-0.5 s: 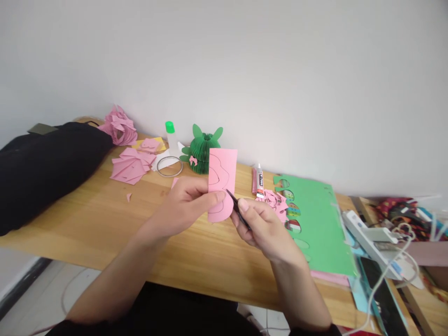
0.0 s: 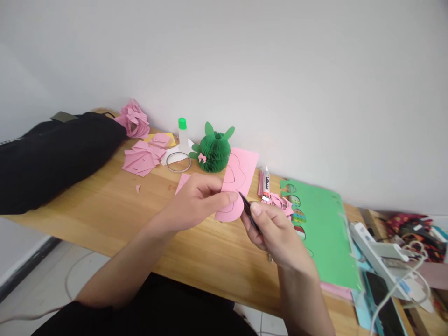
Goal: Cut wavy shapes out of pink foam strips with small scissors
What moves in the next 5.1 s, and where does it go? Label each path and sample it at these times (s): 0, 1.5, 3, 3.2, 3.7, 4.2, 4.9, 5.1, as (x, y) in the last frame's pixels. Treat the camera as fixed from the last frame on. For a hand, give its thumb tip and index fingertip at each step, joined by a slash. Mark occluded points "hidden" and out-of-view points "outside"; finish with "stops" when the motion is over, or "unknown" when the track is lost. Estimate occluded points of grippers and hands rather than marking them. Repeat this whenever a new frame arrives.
pink foam strip with drawn wavy outline: (236, 185) (237, 193) (241, 188) (245, 198) (226, 170) (234, 180) (248, 194) (250, 190)
small black scissors: (249, 210) (246, 213) (275, 194) (275, 198) (269, 200) (258, 216) (257, 209) (257, 216)
left hand: (237, 195)/(224, 212) (233, 202)/(213, 212) (251, 201)/(242, 215) (249, 205)/(242, 220) (234, 174)/(225, 187) (240, 181)/(231, 198) (246, 196)/(237, 220) (249, 193)/(242, 221)
right hand: (249, 202)/(251, 234) (249, 208)/(254, 237) (263, 199)/(254, 207) (252, 202)/(255, 213) (279, 200)/(253, 210) (259, 193)/(253, 225) (251, 200)/(249, 227) (251, 198)/(244, 222)

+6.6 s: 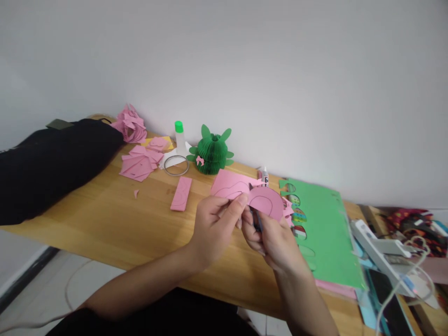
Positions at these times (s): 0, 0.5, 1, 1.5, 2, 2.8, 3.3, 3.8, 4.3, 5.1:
pink foam strip with drawn wavy outline: (246, 194) (246, 194) (246, 194) (247, 195) (245, 195) (244, 196) (246, 199) (245, 202) stops
small black scissors: (255, 217) (256, 218) (255, 217) (256, 218) (256, 221) (257, 223) (259, 226) (251, 198) stops
left hand: (246, 195)/(246, 225) (248, 194)/(247, 226) (246, 195)/(249, 225) (248, 195)/(250, 227) (247, 196)/(242, 231) (243, 196)/(238, 231) (245, 199)/(237, 232) (243, 193)/(236, 230) (244, 194)/(237, 228) (243, 198)/(233, 230)
right hand: (248, 200)/(246, 224) (248, 201)/(246, 225) (247, 201)/(247, 225) (247, 203)/(246, 227) (251, 203)/(248, 229) (249, 205)/(249, 231) (251, 209)/(250, 232) (248, 212)/(240, 229) (249, 210)/(243, 230) (252, 201)/(236, 232)

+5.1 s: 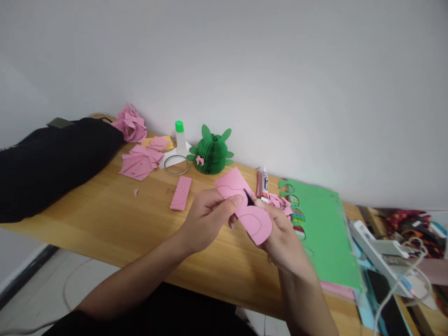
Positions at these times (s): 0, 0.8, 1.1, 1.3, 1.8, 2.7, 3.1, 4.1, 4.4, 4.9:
pink foam strip with drawn wavy outline: (244, 204) (241, 206) (239, 209) (239, 208) (239, 208) (234, 205) (233, 206) stops
small black scissors: (250, 200) (251, 206) (251, 209) (250, 208) (252, 209) (250, 211) stops
left hand: (242, 197)/(232, 228) (237, 192)/(233, 219) (237, 194)/(231, 219) (236, 193)/(230, 219) (235, 190)/(227, 214) (232, 186)/(218, 211) (231, 186)/(215, 210) (231, 187)/(216, 212) stops
right hand: (251, 200)/(236, 231) (253, 204)/(252, 234) (253, 204)/(256, 235) (254, 205)/(256, 235) (255, 204)/(259, 236) (253, 204)/(254, 237) stops

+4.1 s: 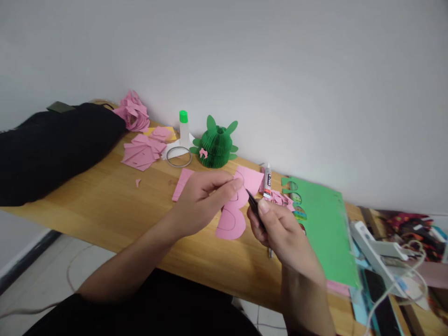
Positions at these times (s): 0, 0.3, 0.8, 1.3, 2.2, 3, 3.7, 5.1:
pink foam strip with drawn wavy outline: (239, 201) (238, 202) (238, 204) (241, 207) (249, 211) (250, 214) (255, 214) (257, 212)
small black scissors: (255, 207) (255, 207) (254, 207) (255, 206) (259, 203) (258, 202) (258, 193) (257, 192)
left hand: (238, 182)/(221, 206) (237, 181)/(223, 206) (239, 184)/(222, 209) (240, 185)/(228, 209) (245, 194)/(233, 217) (246, 194)/(235, 218) (250, 194)/(237, 219) (248, 192)/(236, 222)
right hand: (258, 200)/(259, 234) (257, 201)/(259, 233) (258, 201)/(259, 233) (257, 199)/(258, 234) (258, 197)/(256, 228) (256, 196)/(239, 229) (258, 198)/(242, 225) (259, 197)/(236, 224)

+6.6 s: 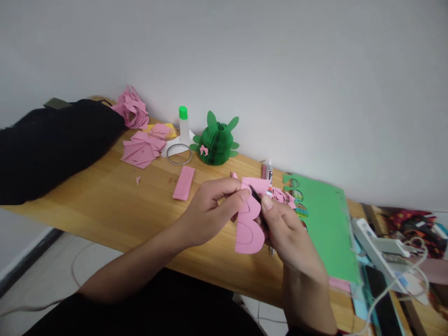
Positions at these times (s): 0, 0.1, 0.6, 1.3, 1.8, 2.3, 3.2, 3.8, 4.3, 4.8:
pink foam strip with drawn wavy outline: (251, 215) (251, 215) (248, 219) (240, 230) (237, 235) (233, 238) (227, 248) (298, 225) (297, 194) (265, 220)
small black scissors: (260, 202) (260, 202) (259, 206) (258, 212) (257, 214) (257, 215) (257, 215) (340, 211) (347, 205) (296, 237)
left hand: (247, 191)/(235, 214) (247, 192)/(235, 214) (247, 194)/(234, 217) (247, 201)/(228, 225) (244, 199)/(226, 223) (243, 203)/(220, 224) (244, 208)/(217, 223) (329, 207)/(300, 206) (308, 176)/(303, 178) (269, 199)/(262, 203)
right hand: (260, 197)/(260, 229) (260, 197)/(261, 230) (262, 199)/(263, 234) (263, 205)/(267, 240) (262, 207)/(267, 242) (260, 207)/(266, 242) (262, 210)/(266, 242) (351, 207)/(338, 241) (356, 194)/(327, 207) (271, 237)/(270, 238)

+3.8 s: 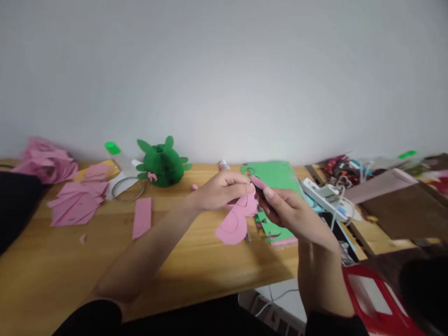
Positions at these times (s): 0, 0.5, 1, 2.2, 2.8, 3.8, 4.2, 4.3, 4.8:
pink foam strip with drawn wavy outline: (237, 217) (250, 183) (212, 225) (170, 230) (184, 189) (150, 151) (160, 157) (165, 159) (167, 161)
small black scissors: (261, 192) (280, 179) (241, 227) (259, 200) (219, 186) (195, 164) (187, 173) (191, 172) (191, 171)
left hand: (255, 191)/(235, 200) (250, 165)/(249, 168) (207, 206)/(206, 210) (170, 225)/(165, 229) (181, 186)/(179, 188) (162, 148)/(162, 155) (171, 154)/(168, 161) (175, 157)/(171, 166) (175, 160)/(177, 166)
right hand: (262, 188)/(270, 214) (280, 168)/(270, 185) (220, 237)/(227, 236) (250, 204)/(253, 203) (201, 189)/(205, 196) (200, 155)/(188, 173) (187, 163)/(185, 185) (191, 161)/(186, 184) (191, 160)/(188, 186)

